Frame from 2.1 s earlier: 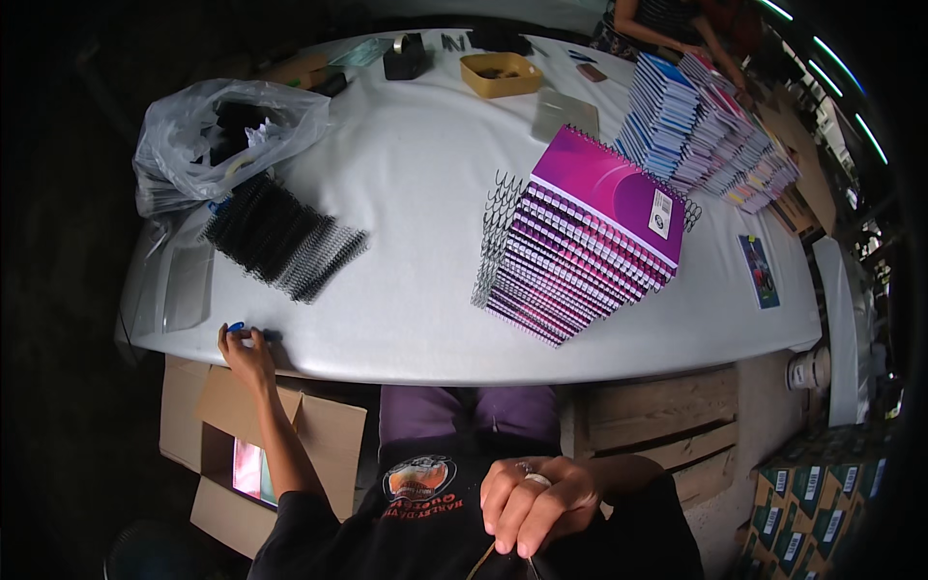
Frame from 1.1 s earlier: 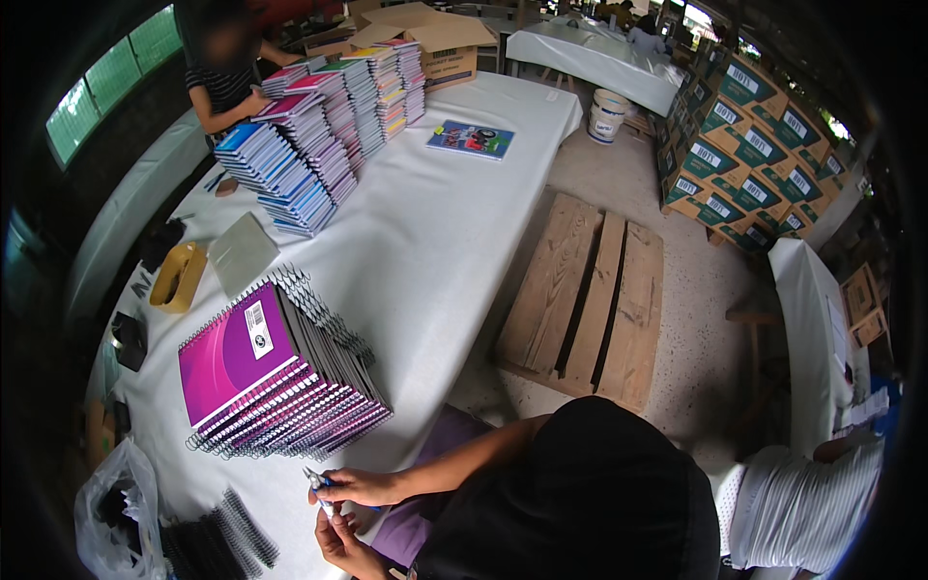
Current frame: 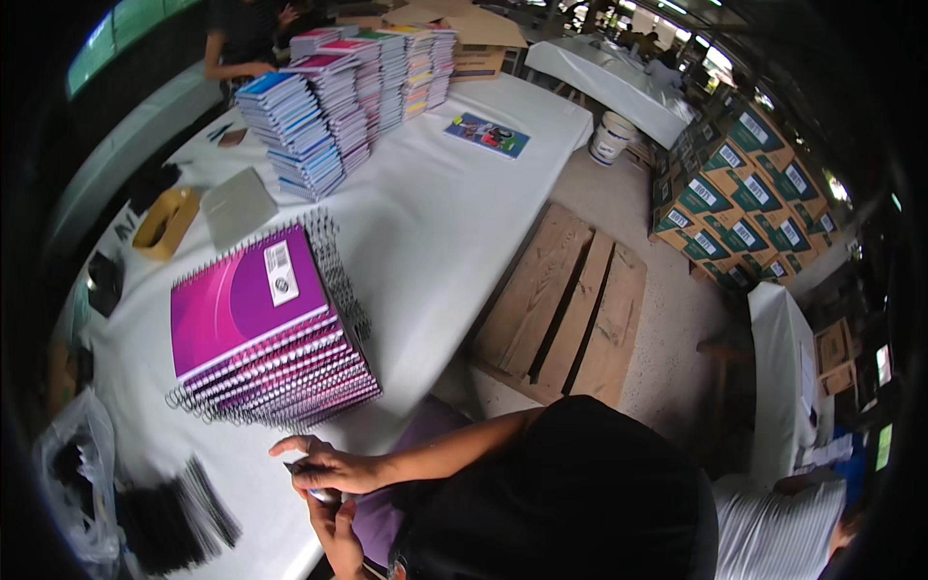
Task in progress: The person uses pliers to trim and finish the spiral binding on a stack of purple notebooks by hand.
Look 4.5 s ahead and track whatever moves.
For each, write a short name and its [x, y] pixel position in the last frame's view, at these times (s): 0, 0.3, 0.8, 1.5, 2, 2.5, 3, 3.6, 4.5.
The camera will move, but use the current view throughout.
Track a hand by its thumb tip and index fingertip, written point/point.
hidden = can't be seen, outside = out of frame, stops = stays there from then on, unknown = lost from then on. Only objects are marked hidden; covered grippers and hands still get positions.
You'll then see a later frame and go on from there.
blue-handled cutting pliers: [315, 484] [301, 470] [314, 500] [313, 497] [311, 475] [322, 476] [316, 480] [317, 490] [343, 437]
left hand: [331, 500]/[324, 474] [306, 483]/[311, 472] [312, 492]/[321, 479] [299, 498]/[323, 481] [325, 486]/[307, 477] [302, 490]/[336, 482] [296, 500]/[340, 472] [298, 502]/[334, 479] [319, 439]/[356, 421]
right hand: [300, 484]/[309, 492] [291, 470]/[294, 469] [301, 503]/[309, 490] [296, 498]/[312, 480] [287, 455]/[309, 454] [286, 455]/[300, 468] [297, 473]/[294, 471] [276, 471]/[266, 460] [311, 411]/[300, 403]

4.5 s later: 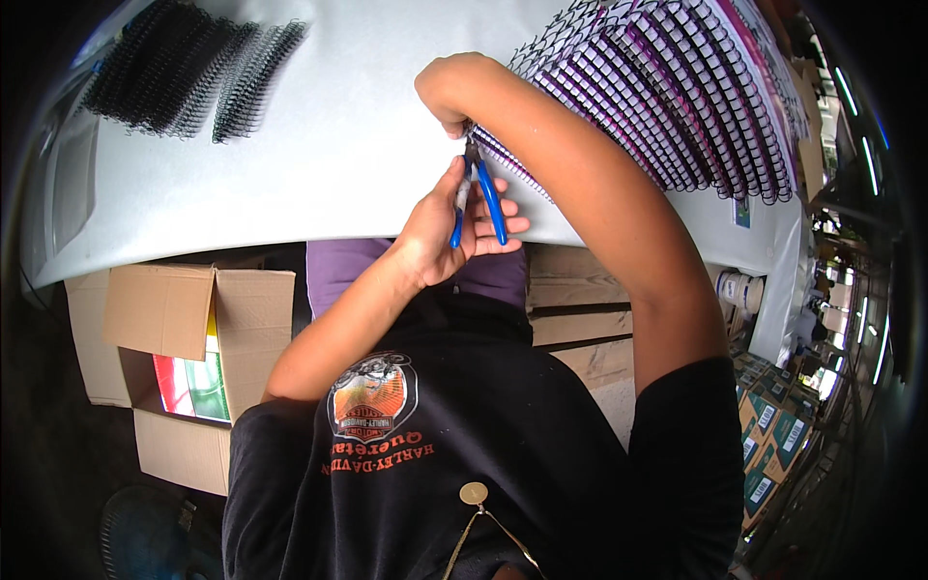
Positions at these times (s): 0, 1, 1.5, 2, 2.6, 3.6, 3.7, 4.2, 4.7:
blue-handled cutting pliers: [476, 184] [468, 176] [476, 174] [482, 179] [486, 171] [495, 158] [490, 159] [506, 165] [512, 160]
left hand: [452, 159]/[505, 189] [446, 148]/[496, 180] [460, 149]/[502, 185] [467, 149]/[507, 189] [466, 140]/[510, 177] [467, 132]/[524, 166] [463, 134]/[524, 169] [483, 129]/[537, 165] [494, 132]/[546, 167]
right hand: [466, 131]/[461, 114] [473, 114]/[465, 107] [478, 108]/[461, 111] [477, 109]/[469, 111] [481, 106]/[481, 105] [492, 88]/[494, 86] [492, 87]/[494, 86] [494, 86]/[492, 85] [509, 79]/[510, 77]

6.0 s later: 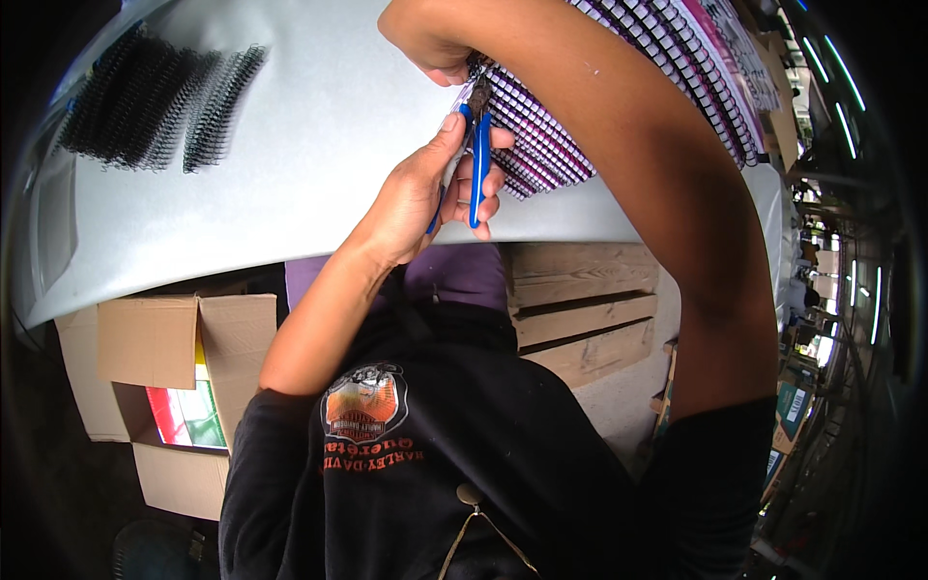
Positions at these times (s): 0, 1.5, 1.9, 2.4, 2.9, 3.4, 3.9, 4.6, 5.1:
blue-handled cutting pliers: [473, 145] [482, 140] [486, 140] [496, 146] [487, 146] [485, 146] [484, 144] [501, 126] [505, 119]
bunch of black spiral offcuts: [476, 64] [494, 45] [498, 46] hidden hidden hidden hidden hidden hidden
left hand: [449, 115]/[509, 145] [453, 102]/[520, 140] [460, 100]/[521, 142] [466, 105]/[535, 145] [461, 103]/[520, 150] [457, 109]/[519, 149] [452, 97]/[519, 148] [465, 77]/[544, 127] [454, 72]/[549, 128]

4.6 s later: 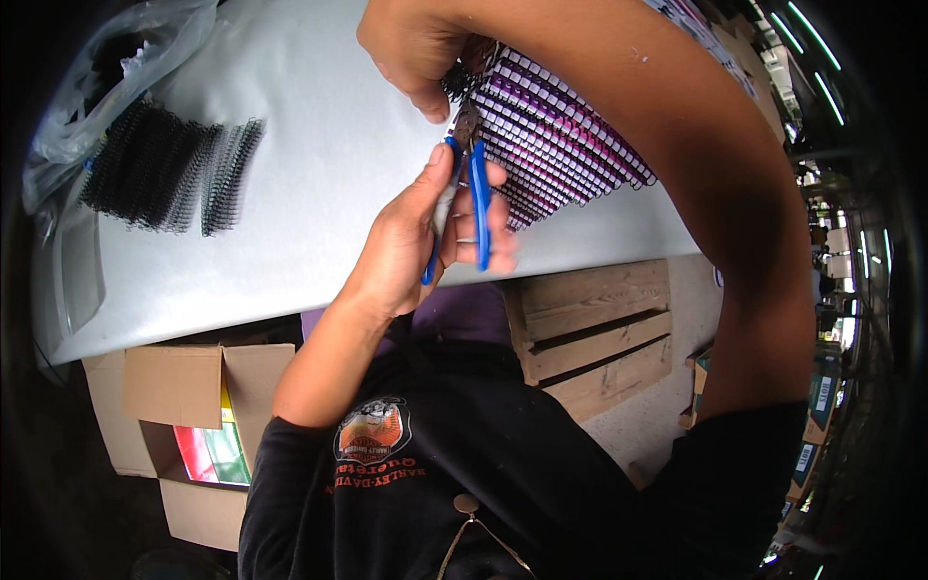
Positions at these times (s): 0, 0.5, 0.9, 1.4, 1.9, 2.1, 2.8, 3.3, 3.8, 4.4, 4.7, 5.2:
blue-handled cutting pliers: [463, 180] [460, 176] [463, 167] [467, 172] [470, 164] [483, 150] [479, 148] [512, 142] [475, 131] [364, 106] [391, 82] [392, 111]
bunch of black spiral offcuts: hidden hidden hidden hidden [423, 32] hidden hidden hidden hidden [738, 105] [641, 139] [652, 344]
left hand: [425, 142]/[502, 174] [412, 142]/[498, 177] [417, 132]/[504, 170] [420, 139]/[507, 175] [421, 119]/[508, 161] [427, 102]/[527, 144] [417, 101]/[520, 138] [443, 84]/[556, 135] [425, 93]/[514, 143] [382, 110]/[376, 114] [410, 97]/[390, 88] [354, 150]/[378, 123]

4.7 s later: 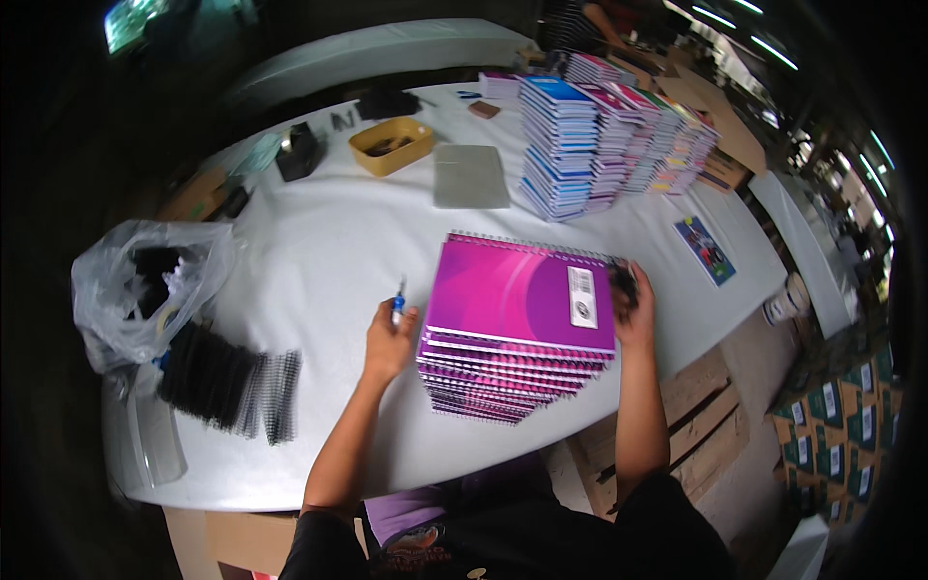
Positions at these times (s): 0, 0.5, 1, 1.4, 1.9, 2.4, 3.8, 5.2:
blue-handled cutting pliers: [399, 302] [403, 334] [403, 334] [403, 334] [403, 334] [407, 416] [442, 430] [428, 439]
bunch of black spiral offcuts: [624, 284] [614, 512] [355, 443] hidden hidden hidden hidden hidden
left hand: [417, 313]/[401, 303] [369, 397]/[384, 367] [332, 425]/[341, 407] [216, 306]/[233, 289] [410, 349]/[384, 318] [378, 415]/[444, 373] [397, 392]/[483, 397] [389, 408]/[473, 413]
right hand: [640, 266]/[629, 266] [601, 517]/[605, 505] [368, 482]/[376, 466] [422, 522]/[415, 513] [502, 341]/[509, 304] [495, 335]/[510, 308] [499, 343]/[510, 312] [504, 364]/[506, 306]

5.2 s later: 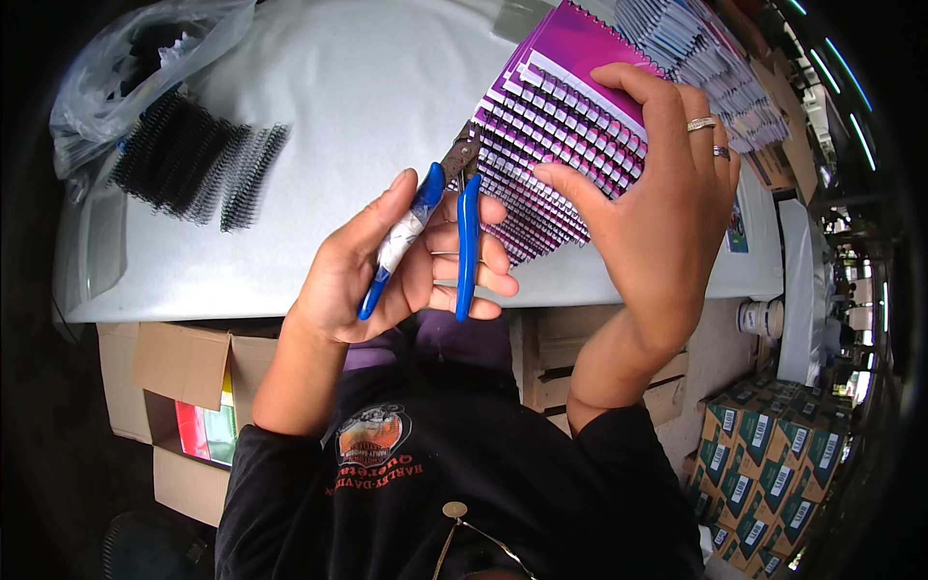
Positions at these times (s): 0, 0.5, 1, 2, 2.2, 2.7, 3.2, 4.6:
blue-handled cutting pliers: [444, 213] [438, 209] [445, 186] [389, 195] [425, 196] [418, 200] [434, 233] [428, 237]
left hand: [395, 165]/[500, 208] [410, 167]/[486, 206] [446, 192]/[444, 202] [388, 209]/[387, 197] [424, 208]/[423, 199] [419, 206]/[425, 203] [407, 212]/[466, 227] [396, 203]/[469, 227]
right hand: [562, 158]/[609, 77] [563, 164]/[606, 72] [551, 178]/[595, 64] [510, 135]/[520, 51] [524, 148]/[552, 63] [524, 146]/[536, 61] [552, 160]/[564, 78] [529, 188]/[545, 69]

